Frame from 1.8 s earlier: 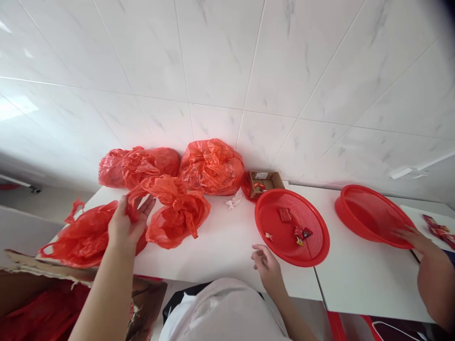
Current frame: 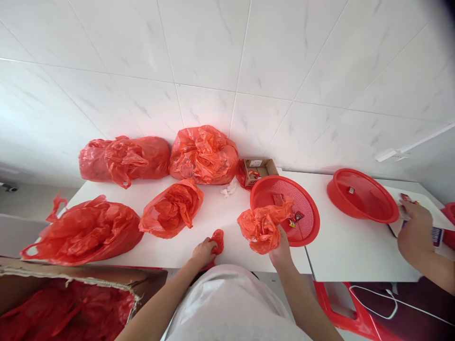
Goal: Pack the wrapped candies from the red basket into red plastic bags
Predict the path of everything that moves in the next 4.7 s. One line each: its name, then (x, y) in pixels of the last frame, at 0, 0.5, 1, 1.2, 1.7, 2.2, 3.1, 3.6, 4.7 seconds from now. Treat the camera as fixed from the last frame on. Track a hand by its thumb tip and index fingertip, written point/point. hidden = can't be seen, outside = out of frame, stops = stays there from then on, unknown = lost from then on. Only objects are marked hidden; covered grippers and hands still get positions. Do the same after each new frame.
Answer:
small red plastic bag: (262, 226) (257, 228) (238, 229) (238, 225) (240, 234) (231, 242) (222, 235) (227, 230) (238, 236)
crumpled red plastic bag: (215, 244) (155, 199) hidden hidden hidden hidden hidden hidden hidden
left hand: (214, 255)/(218, 249) (168, 206)/(164, 198) (233, 237)/(235, 232) (201, 227)/(203, 226) (243, 247)/(235, 218) (206, 236)/(207, 235) (208, 219)/(208, 211) (211, 211)/(213, 202) (229, 227)/(220, 218)
right hand: (267, 225)/(265, 221) (260, 227)/(258, 233) (244, 227)/(238, 230) (266, 220)/(261, 218) (248, 217)/(246, 212) (249, 221)/(245, 217) (256, 220)/(251, 216) unknown

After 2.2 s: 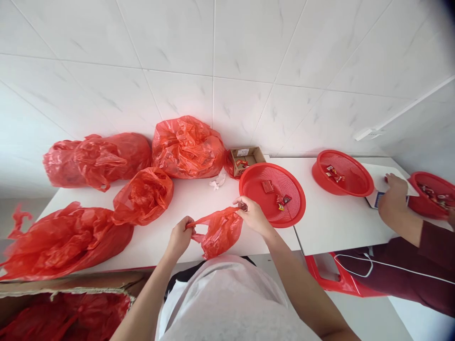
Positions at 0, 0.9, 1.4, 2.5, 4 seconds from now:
small red plastic bag: (221, 232) (211, 226) (216, 221) (228, 225) (219, 221)
yellow wrapped candy: (281, 207) (281, 207) (281, 207) hidden (209, 226)
dark red wrapped candies: (284, 200) (284, 200) (284, 200) (284, 200) (204, 239)
left hand: (195, 230)/(196, 228) (194, 212)/(195, 204) (197, 204)/(199, 195) (217, 218)/(209, 210) (208, 219)/(205, 217)

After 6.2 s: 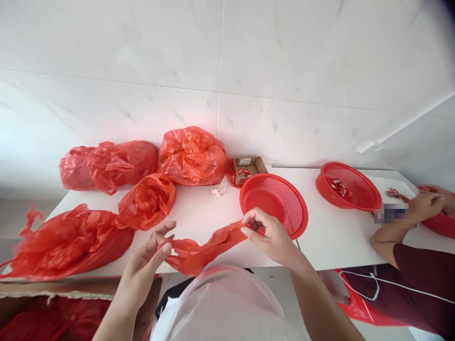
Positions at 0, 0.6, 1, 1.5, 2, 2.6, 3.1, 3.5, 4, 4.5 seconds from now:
small red plastic bag: (206, 250) (218, 255) (215, 256) (218, 249) (213, 236) (223, 255) (205, 223) (203, 250) (201, 246) (201, 244)
left hand: (174, 242)/(173, 250) (223, 242)/(221, 255) (220, 254)/(222, 258) (212, 247)/(224, 232) (197, 269)/(206, 272) (217, 240)/(219, 251) (204, 236)/(206, 233) (196, 238)/(199, 235) (196, 240)/(201, 238) (192, 241)/(194, 241)
right hand: (242, 228)/(243, 228) (226, 250)/(221, 242) (225, 238)/(214, 233) (222, 234)/(222, 243) (225, 201)/(226, 208) (204, 226)/(203, 224) (213, 234)/(210, 226) (205, 237)/(202, 228) (206, 239)/(204, 243) (200, 258)/(198, 234)

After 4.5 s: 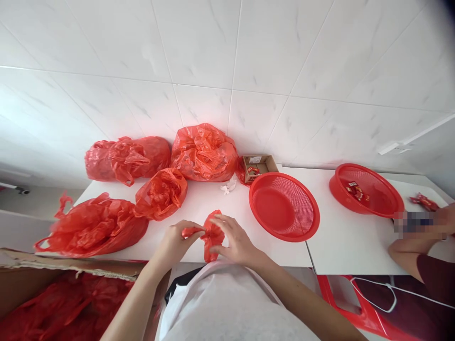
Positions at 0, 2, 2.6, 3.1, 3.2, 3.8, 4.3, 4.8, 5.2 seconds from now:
small red plastic bag: hidden hidden (149, 184) (195, 237) (212, 220) (222, 226) (221, 230) (205, 240) (222, 235)
right hand: (210, 249)/(209, 226) (239, 244)/(237, 246) (242, 244)/(240, 246) (210, 232)/(210, 222) (224, 220)/(225, 223) (244, 223)/(240, 223) (260, 218)/(257, 219) (243, 255)/(243, 257) (243, 232)/(237, 230)

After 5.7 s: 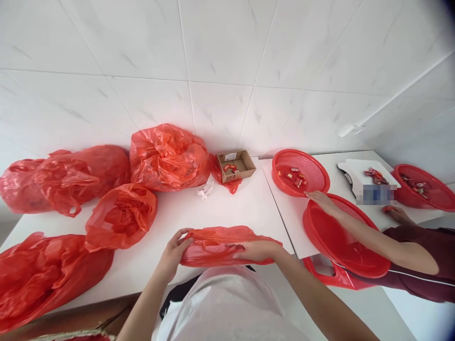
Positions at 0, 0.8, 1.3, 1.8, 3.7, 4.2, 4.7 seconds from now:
red plastic mesh basket: (301, 173) (275, 195) (267, 205) stops
small red plastic bag: (223, 246) (228, 240) (231, 244) (228, 247) hidden (212, 245) (215, 244)
handful of red wrapped candies: hidden (257, 194) (252, 208) hidden (213, 240) stops
red and gold wrapped candy: hidden (278, 187) (276, 205) stops
left hand: (195, 236)/(193, 231) (203, 229)/(201, 229) (205, 245)/(206, 236) (200, 247)/(200, 235) unknown
right hand: (238, 254)/(227, 245) (255, 213)/(248, 212) (257, 215)/(261, 201) unknown

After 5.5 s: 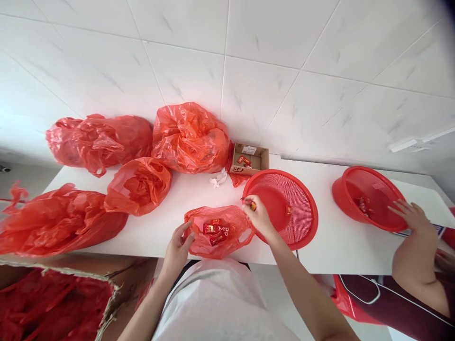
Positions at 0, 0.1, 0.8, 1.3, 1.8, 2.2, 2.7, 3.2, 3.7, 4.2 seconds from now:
small red plastic bag: (217, 232) (214, 232) (215, 232) (211, 238) (202, 254) (201, 272) (179, 269) (177, 273) (174, 274) (191, 276)
handful of red wrapped candies: (215, 231) (214, 232) (212, 233) (210, 238) (200, 252) hidden hidden hidden hidden hidden
white and orange wrapped candies: (250, 204) (233, 219) hidden hidden hidden hidden hidden hidden hidden hidden
red and gold wrapped candy: (289, 210) (289, 210) (268, 209) hidden hidden hidden hidden hidden hidden hidden
left hand: (193, 232)/(191, 222) (193, 232)/(192, 221) (187, 235)/(178, 222) (187, 237)/(187, 235) (154, 264)/(150, 270) (156, 262)/(155, 267) (196, 290)/(205, 257) (176, 251)/(179, 263) (176, 264)/(188, 269) (179, 251)/(195, 239)
right hand: (243, 206)/(243, 202) (233, 216)/(232, 208) (269, 207)/(265, 207) (235, 223)/(234, 212) (257, 226)/(258, 221) (249, 234)/(251, 226) (193, 294)/(194, 299) (197, 264)/(195, 264) (182, 277)/(180, 270) (188, 253)/(188, 259)

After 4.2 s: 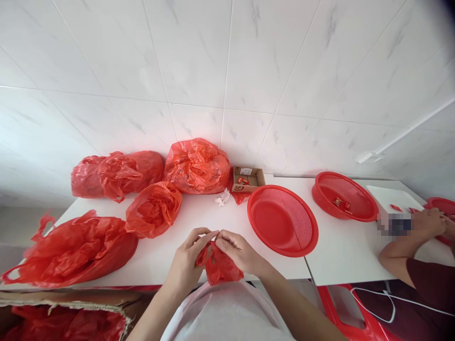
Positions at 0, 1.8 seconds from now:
right hand: (217, 240)/(216, 250) (221, 255)/(224, 253)

